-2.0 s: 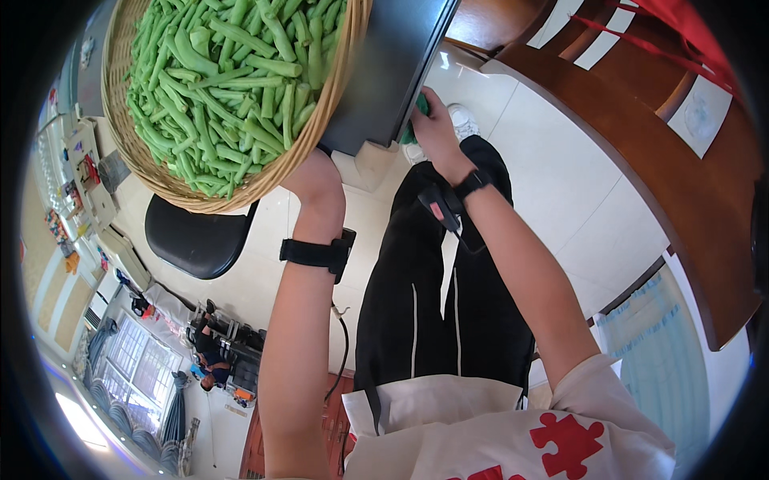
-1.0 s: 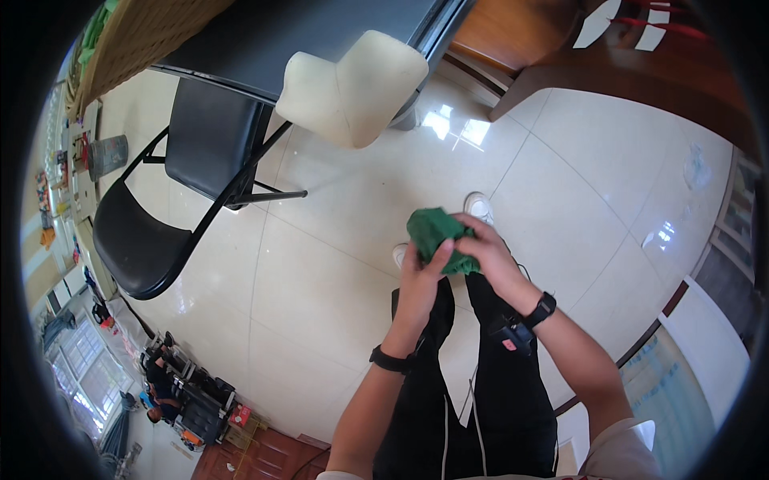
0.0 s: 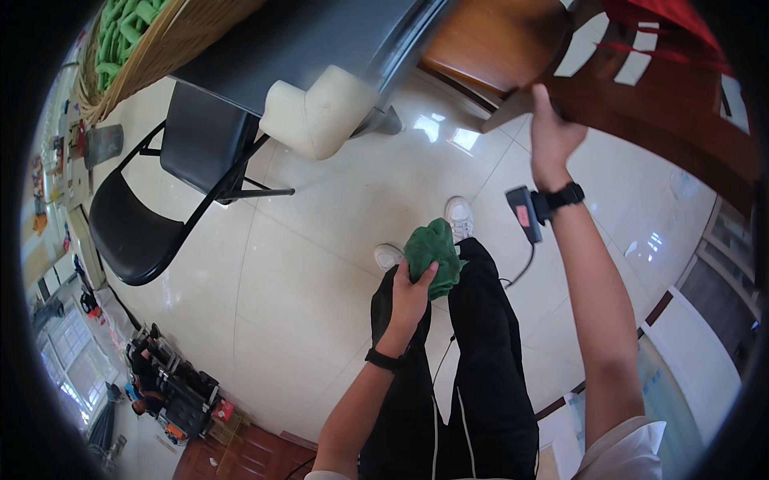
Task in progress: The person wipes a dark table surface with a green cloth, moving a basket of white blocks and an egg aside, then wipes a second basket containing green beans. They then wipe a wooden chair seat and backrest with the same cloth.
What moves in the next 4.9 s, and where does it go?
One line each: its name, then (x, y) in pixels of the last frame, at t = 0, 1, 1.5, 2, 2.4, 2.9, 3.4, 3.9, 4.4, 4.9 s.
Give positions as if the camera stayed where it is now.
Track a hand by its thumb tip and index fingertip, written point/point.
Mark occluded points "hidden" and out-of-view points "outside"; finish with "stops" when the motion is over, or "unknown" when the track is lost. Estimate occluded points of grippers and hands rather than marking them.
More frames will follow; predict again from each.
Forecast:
green cloth: (434, 256) (433, 229) (442, 207) (441, 195) (473, 223) (472, 237) (471, 243) (507, 258) (522, 247) (579, 157)
wooden chair: (511, 38) (517, 103) stops
left hand: (435, 262)/(426, 247) (436, 233)/(427, 225) (441, 209)/(432, 204) (443, 203)/(436, 199) (447, 212)/(451, 213) (423, 249)/(423, 245) (426, 258)/(411, 251) (489, 267)/(484, 251) (508, 261)/(501, 234) (479, 155)/(449, 145)
right hand: (539, 85)/(552, 86) (620, 191)/(613, 188) (543, 168)/(534, 142) (537, 194)/(532, 179) (502, 216)/(488, 222) (525, 213)/(516, 235) (509, 258)/(526, 247) (487, 303)/(491, 293) (532, 263)/(535, 207) (579, 161)/(584, 150)

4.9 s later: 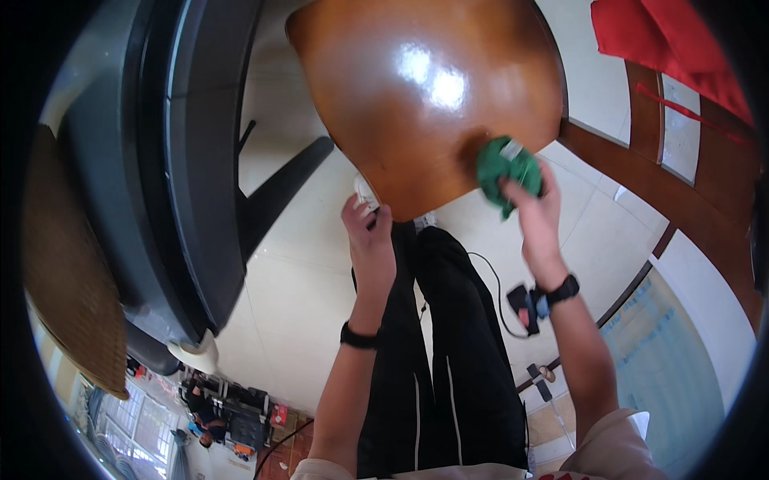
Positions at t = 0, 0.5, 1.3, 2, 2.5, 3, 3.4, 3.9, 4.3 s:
green cloth: (507, 173) outside outside (516, 35) (441, 142) (462, 141) (517, 47) (524, 37) (535, 48)
left hand: (382, 208)/(356, 196) (344, 123)/(331, 132) (342, 129)/(329, 139) (306, 116)/(330, 108) (307, 110)/(325, 118) stops
right hand: (506, 182)/(515, 159) (526, 0)/outside (516, 12)/outside (517, 63)/(516, 35) (463, 164)/(439, 148) (477, 158)/(459, 148) (515, 74)/(512, 53) (516, 61)/(519, 43) (533, 68)/(535, 48)

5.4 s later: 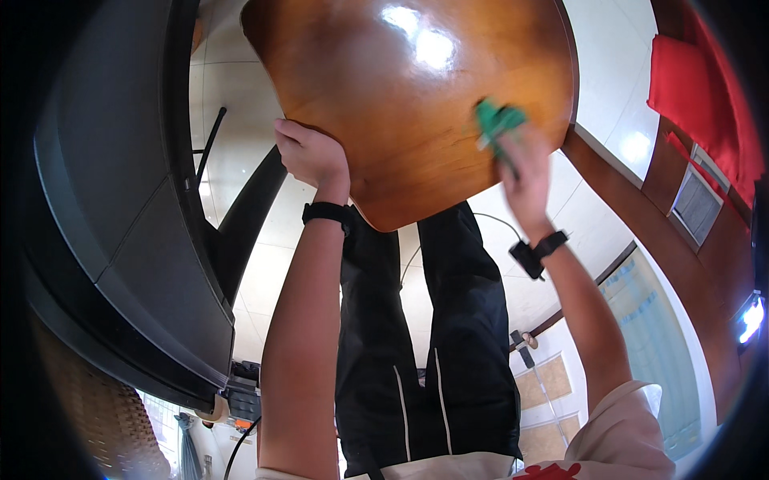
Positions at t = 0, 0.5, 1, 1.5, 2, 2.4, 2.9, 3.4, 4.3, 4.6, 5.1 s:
green cloth: (499, 127) (430, 173) (474, 170) (517, 159) (547, 147) (549, 152) (552, 144) (547, 105) (518, 25) (401, 171) (388, 48)
right hand: (508, 158)/(501, 134) (456, 191)/(438, 175) (476, 190)/(476, 168) (502, 171)/(522, 154) (536, 150)/(554, 143) (544, 156)/(559, 146) (539, 152)/(557, 142) (531, 125)/(549, 102) (496, 36)/(497, 8) (423, 182)/(392, 169) (405, 81)/(380, 54)

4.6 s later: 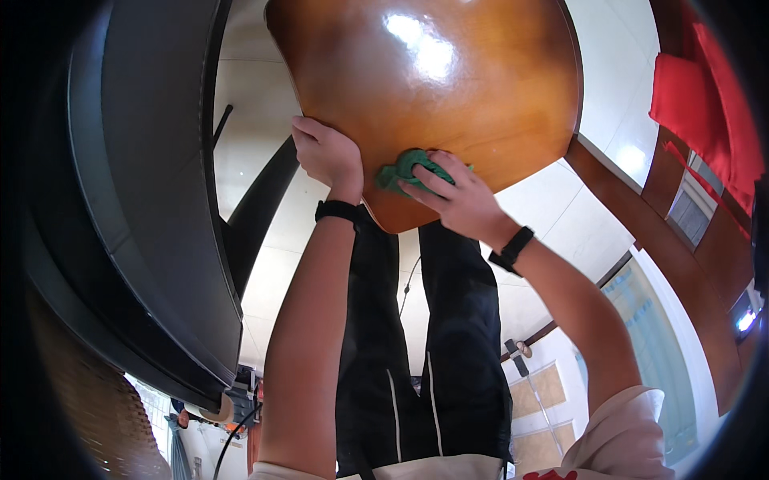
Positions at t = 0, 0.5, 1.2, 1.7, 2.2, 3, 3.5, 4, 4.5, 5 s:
green cloth: (412, 173) (407, 52) (329, 11) outside outside (290, 28) (343, 129) (383, 198) (405, 181) (428, 165)
left hand: (295, 115)/(313, 114) (294, 118)/(317, 119) (294, 120)/(314, 120) (293, 120)/(314, 120) (295, 121)/(315, 119) (296, 126)/(318, 118) (347, 165)/(358, 150) (305, 161)/(330, 150) (319, 153)/(345, 141) (333, 147)/(346, 131)
right hand: (433, 184)/(404, 170) (422, 85)/(400, 57) (363, 42)/(331, 21) outside (330, 8)/outside (332, 54)/(301, 39) (378, 125)/(341, 121) (396, 210)/(371, 207) (405, 28)/(380, 8) (470, 163)/(438, 164)

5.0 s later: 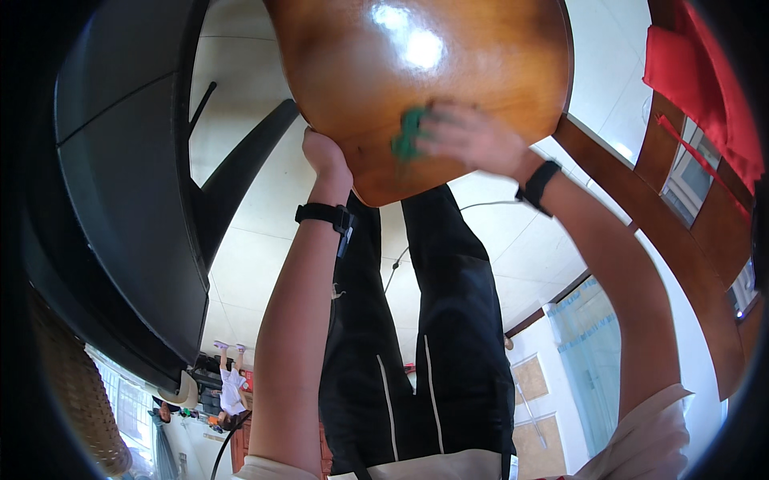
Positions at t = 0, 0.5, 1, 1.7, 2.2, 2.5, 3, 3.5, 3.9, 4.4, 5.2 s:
green cloth: (411, 134) (430, 148) (502, 31) (493, 104) (544, 106) (396, 167) (337, 90) (387, 195) (325, 128) (502, 97) (513, 124)
wooden chair: (421, 67) (421, 67) (421, 67) (421, 67) (421, 67) (421, 67) (421, 67) (421, 67) (421, 67) (421, 67) (383, 69)
left hand: (314, 118)/(328, 104) (312, 120)/(328, 106) (310, 119)/(324, 106) (310, 119)/(321, 107) (309, 120)/(320, 110) (312, 119)/(325, 104) (326, 167)/(338, 157) (315, 143)/(329, 132) (321, 147)/(339, 141) (308, 144)/(328, 137) (327, 142)/(325, 130)
right hand: (454, 135)/(421, 133) (458, 164)/(428, 155) (498, 36)/(483, 9) (487, 129)/(492, 107) (532, 122)/(543, 105) (407, 202)/(394, 172) (355, 131)/(337, 101) (403, 209)/(378, 198) (360, 162)/(336, 140) (492, 113)/(502, 93) (517, 129)/(519, 119)

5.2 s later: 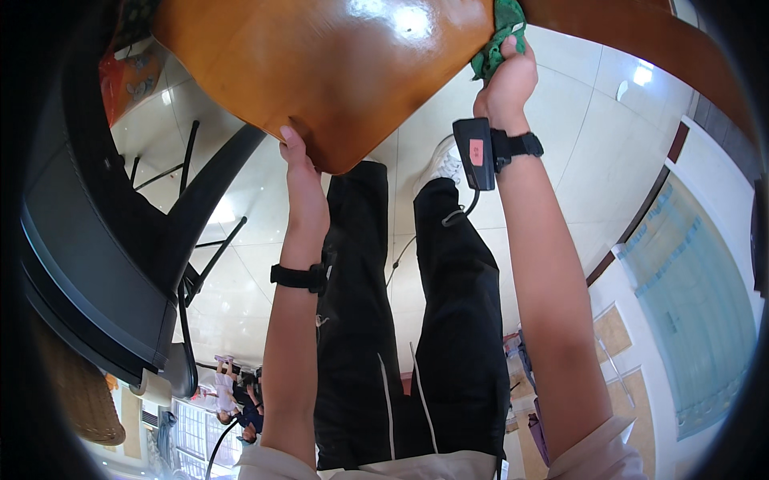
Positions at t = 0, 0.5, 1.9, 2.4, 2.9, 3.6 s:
green cloth: (501, 36) (426, 135) (487, 180) (605, 141) (570, 160) (515, 174)
wooden chair: (342, 38) (344, 46) (399, 58) (490, 86) (521, 96) (494, 87)
left hand: (281, 129)/(294, 120) (311, 135)/(320, 125) (247, 6)/(221, 21) (421, 126)/(389, 110) (496, 166)/(459, 146) (496, 79)/(454, 66)
right hand: (508, 40)/(506, 30) (437, 126)/(435, 117) (504, 160)/(492, 156) (612, 131)/(604, 127) (587, 153)/(576, 149) (534, 165)/(519, 162)

